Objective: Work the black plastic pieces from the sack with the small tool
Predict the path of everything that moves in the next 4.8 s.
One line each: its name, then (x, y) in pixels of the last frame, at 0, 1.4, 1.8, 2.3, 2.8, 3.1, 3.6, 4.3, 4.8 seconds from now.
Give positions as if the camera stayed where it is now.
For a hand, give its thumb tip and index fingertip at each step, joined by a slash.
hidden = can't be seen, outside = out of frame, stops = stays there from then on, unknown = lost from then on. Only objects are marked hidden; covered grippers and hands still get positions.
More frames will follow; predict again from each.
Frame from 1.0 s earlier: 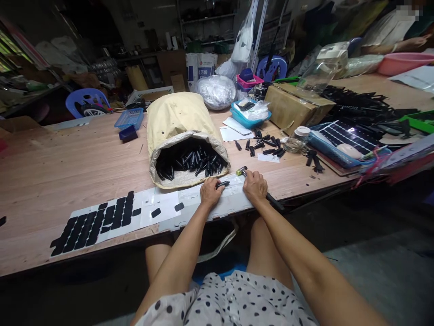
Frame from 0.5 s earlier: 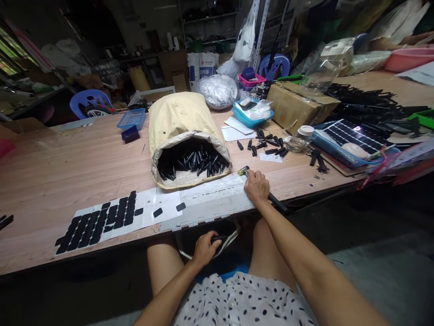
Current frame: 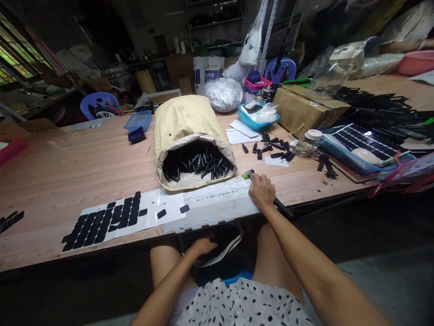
small hammer with black handle: (264, 189) (261, 190) (260, 189) (262, 190) (250, 200) (245, 200) (261, 191) stops
black plastic piece: hidden (217, 195) (219, 191) (227, 186) (227, 186) (225, 187) (228, 187) hidden hidden
left hand: (222, 253)/(220, 250) (214, 193)/(216, 194) (218, 194)/(219, 190) (225, 189)/(226, 186) (228, 189)/(228, 186) (228, 189)/(228, 186) (227, 189)/(227, 186) (215, 233)/(215, 234) (211, 244)/(213, 243)
right hand: (253, 181)/(252, 176) (250, 181)/(249, 176) (249, 181)/(248, 176) (251, 180)/(248, 176) (242, 190)/(235, 183) (238, 191)/(231, 185) (251, 180)/(249, 176) stops

